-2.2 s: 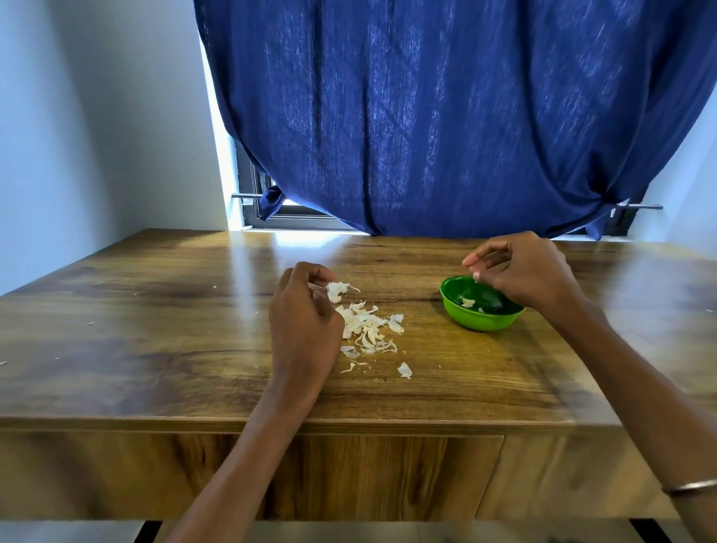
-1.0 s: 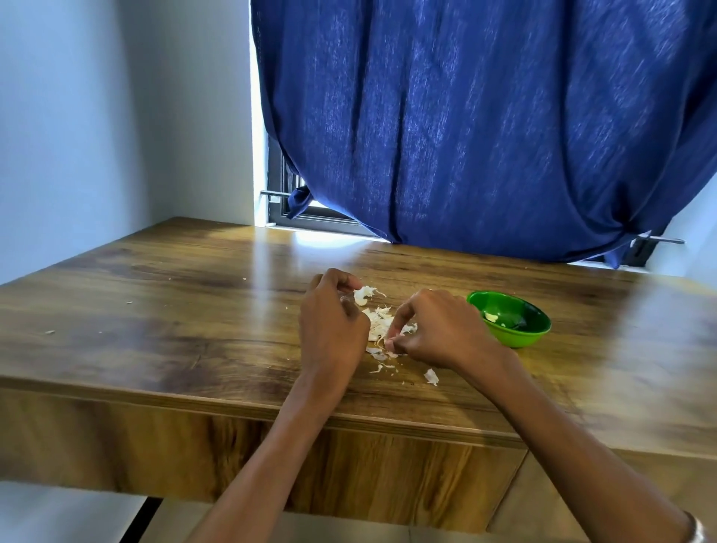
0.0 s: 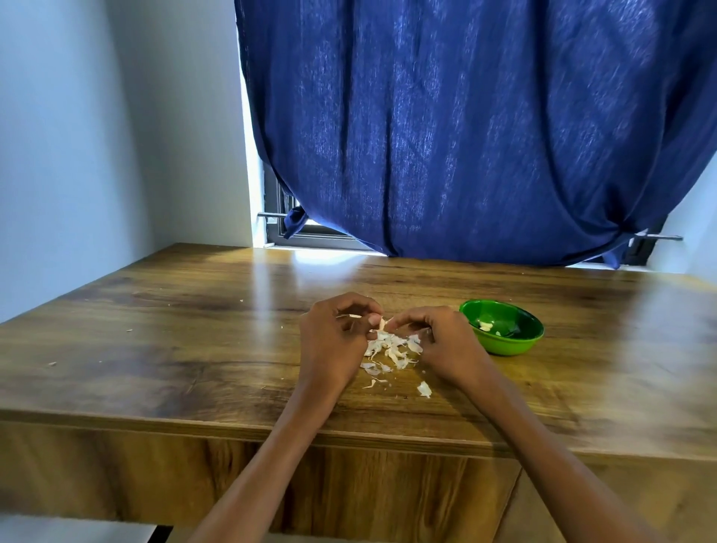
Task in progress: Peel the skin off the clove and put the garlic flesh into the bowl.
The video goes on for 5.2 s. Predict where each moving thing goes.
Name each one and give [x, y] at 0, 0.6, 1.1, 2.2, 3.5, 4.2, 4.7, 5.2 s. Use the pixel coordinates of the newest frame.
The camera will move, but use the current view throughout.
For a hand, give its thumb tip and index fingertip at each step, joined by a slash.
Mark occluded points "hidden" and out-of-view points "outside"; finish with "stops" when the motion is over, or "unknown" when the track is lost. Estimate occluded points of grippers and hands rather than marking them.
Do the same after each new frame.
garlic clove: [382, 324] [386, 310] [390, 318] [390, 318] [394, 308] [395, 307] [393, 311] [398, 307]
left hand: [373, 319]/[380, 312] [379, 305]/[374, 287] [387, 312]/[379, 292] [385, 321]/[370, 310] [390, 306]/[371, 281] [392, 305]/[380, 284] [384, 307]/[382, 291] [385, 305]/[385, 291]
right hand: [419, 340]/[385, 325] [392, 312]/[381, 314] [386, 327]/[388, 316] [390, 327]/[390, 327] [395, 312]/[400, 305] [393, 315]/[397, 301] [392, 317]/[392, 301] [395, 315]/[399, 301]

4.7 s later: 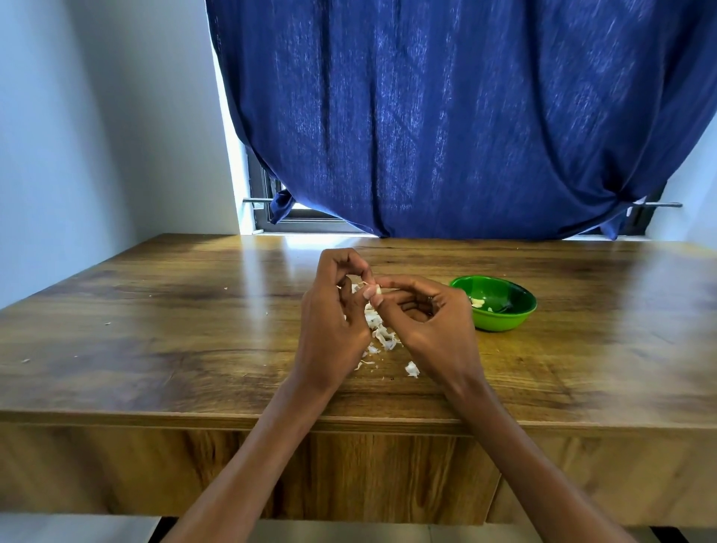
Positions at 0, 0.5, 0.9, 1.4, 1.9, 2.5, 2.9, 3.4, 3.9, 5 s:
garlic clove: [376, 290] [381, 285] [387, 280] [385, 279] [394, 280] [403, 275] [390, 284] [390, 288] [394, 288] [385, 296]
left hand: [367, 286]/[363, 269] [368, 285]/[366, 269] [370, 281]/[366, 269] [371, 283]/[368, 268] [378, 289]/[374, 272] [350, 299]/[380, 287] [385, 286]/[377, 268] [353, 302]/[369, 284] [344, 301]/[372, 284] [369, 291]/[378, 267]
right hand: [375, 296]/[375, 280] [378, 294]/[382, 279] [384, 292]/[390, 275] [385, 291]/[387, 275] [398, 284]/[396, 273] [408, 281]/[407, 265] [392, 291]/[392, 277] [395, 294]/[387, 284] [397, 292]/[388, 280] [386, 300]/[383, 286]

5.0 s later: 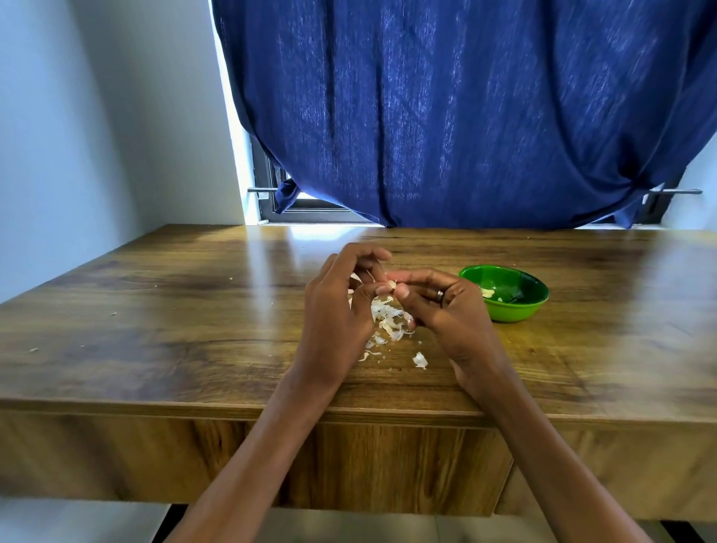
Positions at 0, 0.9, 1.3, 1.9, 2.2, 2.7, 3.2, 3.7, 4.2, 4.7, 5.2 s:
left hand: [376, 280]/[385, 255] [371, 287]/[379, 259] [358, 297]/[382, 261] [380, 283]/[380, 238] [373, 282]/[374, 245] [364, 294]/[376, 262] [360, 296]/[378, 256] [373, 287]/[371, 251] [389, 281]/[372, 246] [376, 284]/[352, 262] [388, 283]/[354, 264]

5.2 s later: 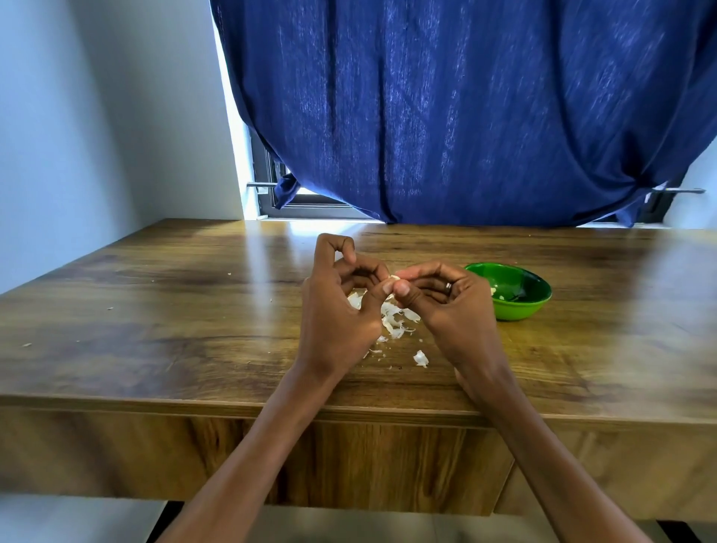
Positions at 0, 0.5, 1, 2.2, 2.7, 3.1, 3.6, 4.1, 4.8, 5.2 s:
left hand: [389, 279]/[355, 260] [393, 284]/[354, 258] [392, 283]/[359, 238] [395, 285]/[372, 248] [392, 281]/[369, 245] [396, 278]/[365, 241] [392, 276]/[365, 242] [396, 277]/[369, 242] [394, 277]/[363, 240] [392, 279]/[360, 247]
right hand: [393, 287]/[397, 275] [394, 289]/[395, 280] [395, 288]/[394, 273] [399, 283]/[398, 270] [396, 282]/[386, 267] [403, 277]/[394, 263] [402, 277]/[392, 260] [401, 278]/[396, 270] [399, 280]/[387, 268] [390, 283]/[387, 274]

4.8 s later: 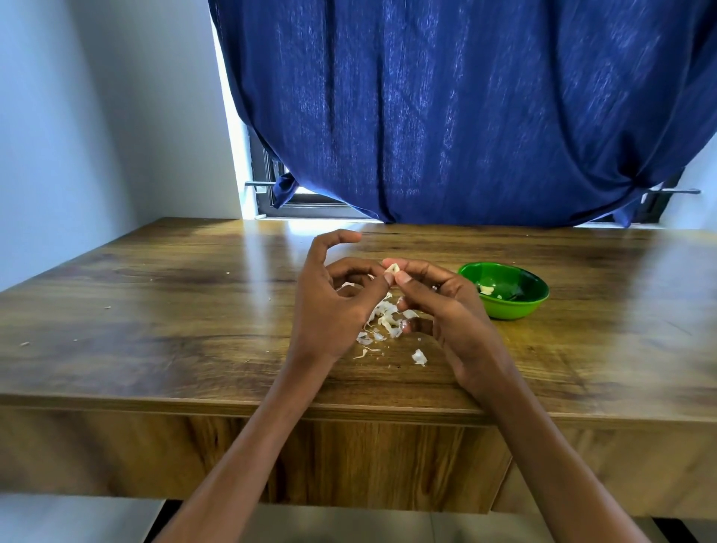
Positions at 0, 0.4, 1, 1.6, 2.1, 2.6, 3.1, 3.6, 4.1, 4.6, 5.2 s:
garlic clove: [393, 270] [388, 275] [392, 274] [392, 276] [390, 279] [389, 280] [392, 279] [389, 284] [386, 294] stops
left hand: [393, 276]/[362, 239] [391, 278]/[359, 246] [384, 276]/[358, 249] [388, 282]/[362, 256] [386, 282]/[362, 262] [380, 278]/[365, 258] [390, 284]/[384, 262] [393, 285]/[374, 246] [389, 294]/[374, 269] [392, 313]/[367, 283] [373, 292]/[363, 265]
right hand: [397, 279]/[386, 267] [389, 282]/[386, 273] [393, 279]/[390, 270] [391, 283]/[389, 272] [387, 285]/[388, 278] [393, 285]/[389, 281] [399, 279]/[388, 288] [394, 283]/[385, 280] [391, 292]/[385, 300] [391, 298]/[385, 308] [395, 293]/[388, 299]

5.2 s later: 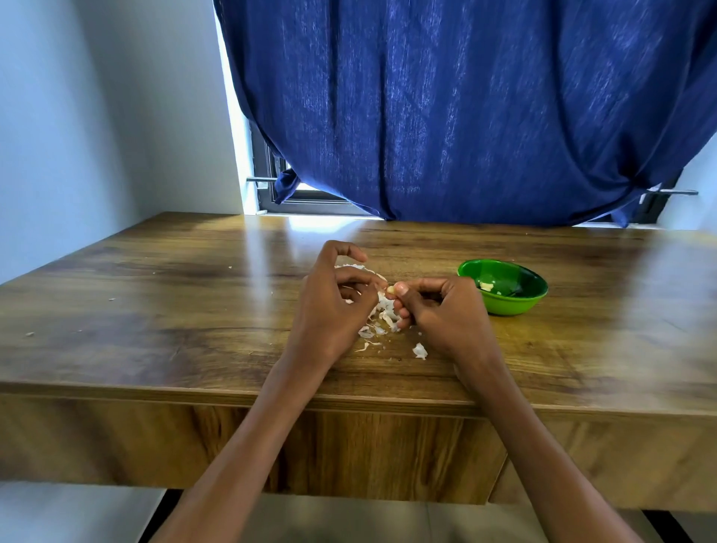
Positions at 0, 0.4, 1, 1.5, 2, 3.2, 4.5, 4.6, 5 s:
garlic clove: [391, 291] [392, 284] [395, 275] [389, 277] stops
left hand: [375, 287]/[365, 260] [380, 294]/[370, 267] [363, 278]/[371, 256] [387, 283]/[363, 259] [388, 284]/[356, 260] [389, 278]/[367, 245] [383, 284]/[345, 260] [385, 283]/[349, 261] [382, 284]/[354, 262]
right hand: [396, 288]/[390, 293] [396, 285]/[395, 280] [400, 283]/[399, 273] [390, 286]/[391, 279] [386, 287]/[391, 284] [394, 287]/[393, 280] [391, 287]/[387, 281] [392, 285]/[387, 279] [401, 280]/[392, 281]

